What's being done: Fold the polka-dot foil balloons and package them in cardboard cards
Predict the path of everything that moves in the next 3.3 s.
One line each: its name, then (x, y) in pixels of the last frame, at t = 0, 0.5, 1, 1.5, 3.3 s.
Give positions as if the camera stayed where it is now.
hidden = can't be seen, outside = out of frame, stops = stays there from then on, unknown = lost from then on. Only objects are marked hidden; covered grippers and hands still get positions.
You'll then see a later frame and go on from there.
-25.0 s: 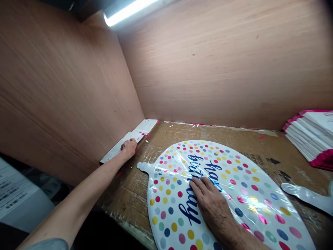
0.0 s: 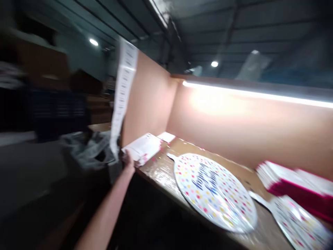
polka-dot foil balloon stack: (213, 189) (213, 189) (217, 193) (218, 190) (181, 185)

